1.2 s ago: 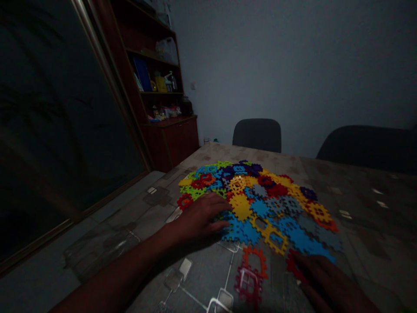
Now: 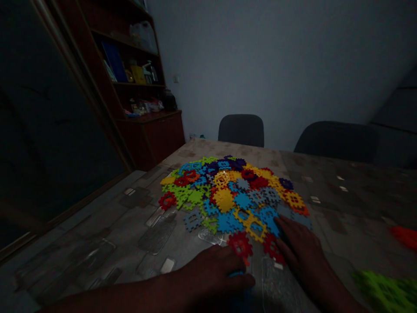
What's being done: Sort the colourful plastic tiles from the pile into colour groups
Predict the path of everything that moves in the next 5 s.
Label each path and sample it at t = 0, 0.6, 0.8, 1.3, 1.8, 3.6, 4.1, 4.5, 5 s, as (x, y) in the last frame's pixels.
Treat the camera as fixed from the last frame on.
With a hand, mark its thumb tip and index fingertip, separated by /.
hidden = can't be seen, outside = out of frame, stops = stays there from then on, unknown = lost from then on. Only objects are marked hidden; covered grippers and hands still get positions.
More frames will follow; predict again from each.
blue window tile: (237, 276) (242, 278) (245, 289) (247, 293) (241, 284) stops
solid blue tile: hidden hidden hidden hidden hidden (231, 253) (235, 268) (235, 269) (233, 251)
solid blue tile: (274, 226) (273, 224) (272, 224) (284, 285) (289, 290) hidden (288, 292) (288, 288) (288, 283)
red window tile: (240, 246) (232, 224) stops
left hand: outside/(254, 286) (241, 307)/(255, 259) outside/(259, 268) (242, 312)/(266, 287) (236, 307)/(257, 269) (225, 279)/(253, 253) (238, 302)/(247, 248) (241, 298)/(250, 251) (231, 250)/(240, 230)
right hand: (280, 238)/(276, 221) (273, 230)/(270, 213) (272, 227)/(270, 209) (299, 279)/(293, 243) (295, 242)/(297, 223) unknown

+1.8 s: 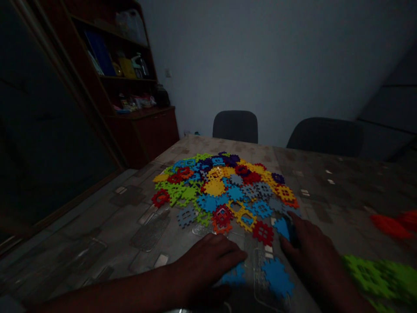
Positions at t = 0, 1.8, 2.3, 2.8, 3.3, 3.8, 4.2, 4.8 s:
solid blue tile: hidden (225, 246) (228, 261) (229, 261) (226, 244) (223, 245) (223, 245) hidden
solid blue tile: (278, 277) hidden (277, 279) (277, 276) (277, 271) (279, 271) stops
solid blue tile: (235, 193) (235, 193) (235, 193) (235, 193) (235, 193) (239, 195) (238, 195) (265, 239)
left hand: (229, 296)/(248, 259) (217, 271)/(245, 245) (230, 291)/(239, 240) (233, 288)/(242, 243) (224, 243)/(232, 223) (238, 206)/(240, 187) (238, 202)/(239, 185) (267, 258)/(274, 212)

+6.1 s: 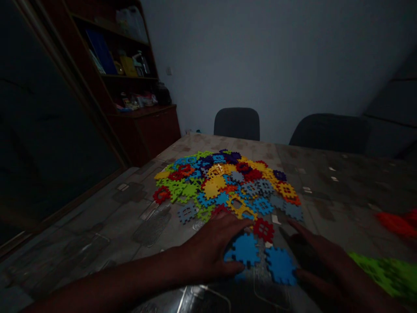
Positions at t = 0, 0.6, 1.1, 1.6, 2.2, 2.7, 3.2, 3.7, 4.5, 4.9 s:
solid blue tile: (281, 265) (280, 267) (281, 268) (283, 267) (282, 267) (287, 273) (279, 265) (281, 268) (284, 269) (282, 266)
solid blue tile: (207, 200) hidden hidden hidden (218, 191) (287, 258) hidden hidden hidden hidden
left hand: (243, 274)/(255, 224) (218, 204)/(225, 195) (221, 204)/(220, 205) (213, 200)/(223, 196) (218, 193)/(215, 193) (285, 260)/(273, 248) (228, 233)/(236, 231) (231, 296)/(248, 246) (272, 219)/(268, 201) (269, 216)/(272, 191)
right hand: (299, 265)/(288, 224) (292, 280)/(270, 238) (294, 279)/(272, 236) (293, 279)/(277, 236) (294, 283)/(274, 239) (298, 275)/(287, 224) (285, 282)/(268, 233) (288, 283)/(269, 236) (296, 286)/(274, 233) (283, 286)/(270, 232)

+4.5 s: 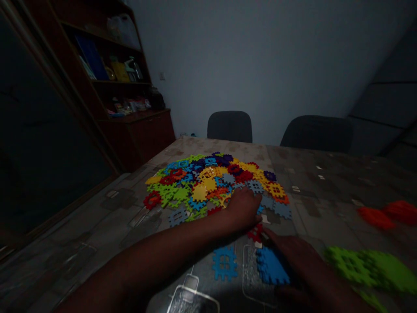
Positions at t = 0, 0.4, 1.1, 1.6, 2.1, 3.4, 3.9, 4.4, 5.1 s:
blue window tile: (260, 208) (259, 206) (225, 262) (221, 263) (221, 263) (221, 263) (221, 263) hidden hidden
blue square tile: hidden hidden hidden (193, 201) (198, 203) (216, 258) (219, 265) (220, 264) (223, 264)
left hand: (262, 219)/(258, 202) (258, 216)/(261, 191) (221, 292)/(239, 244) (207, 228)/(212, 223) (199, 210)/(198, 196) (227, 296)/(232, 240) (228, 295)/(241, 255) (231, 299)/(232, 240) (228, 307)/(234, 240)
right hand: (285, 284)/(264, 232) (273, 285)/(259, 232) (279, 278)/(262, 233) (279, 275)/(265, 233) unknown

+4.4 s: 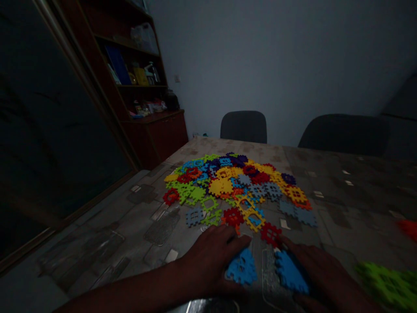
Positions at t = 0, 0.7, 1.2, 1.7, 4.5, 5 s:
blue window tile: (243, 270) (243, 270) (243, 269) (243, 269) outside outside
solid blue tile: (291, 272) (291, 272) (290, 273) (292, 274) outside outside
blue square tile: (240, 265) (243, 266) (242, 264) (242, 264) outside outside
left hand: (250, 302)/(250, 242) (247, 309)/(252, 242) (240, 297)/(252, 241) (239, 298)/(253, 242) outside outside
right hand: (304, 286)/(282, 243) (306, 288)/(286, 243) (303, 290)/(281, 240) (307, 291)/(282, 241) outside outside

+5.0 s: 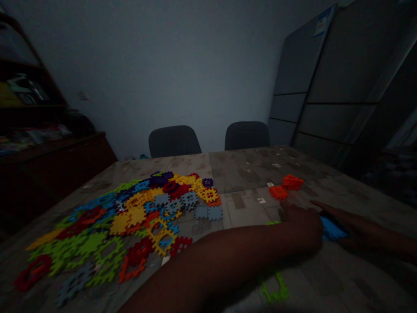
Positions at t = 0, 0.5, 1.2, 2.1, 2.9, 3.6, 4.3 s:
blue window tile: (317, 236) (312, 236) (304, 232) hidden hidden hidden hidden
solid blue tile: (333, 229) (329, 229) (324, 227) hidden hidden hidden hidden
blue square tile: (316, 233) (312, 233) (304, 229) hidden hidden hidden hidden
red window tile: (140, 252) (140, 252) (140, 252) (140, 252) (140, 252) (147, 252) (162, 246)
green frame tile: (109, 250) (109, 250) (109, 250) (109, 250) (109, 250) (109, 250) (126, 271)
green window tile: (106, 270) (106, 270) (106, 270) (106, 270) (106, 270) (129, 280) (151, 272)
solid green tile: hidden hidden hidden hidden hidden (85, 252) (116, 268)
left hand: (320, 242)/(310, 210) (309, 233)/(299, 203) (134, 273)/(149, 259) (131, 257)/(146, 238) (96, 279)/(113, 252) (70, 250)/(87, 237) (99, 292)/(123, 254)
right hand: (337, 237)/(312, 206) (335, 230)/(313, 212) (307, 224)/(293, 203) (170, 274)/(158, 259) (174, 260)/(164, 245) (134, 311)/(124, 291) (168, 272)/(148, 268)

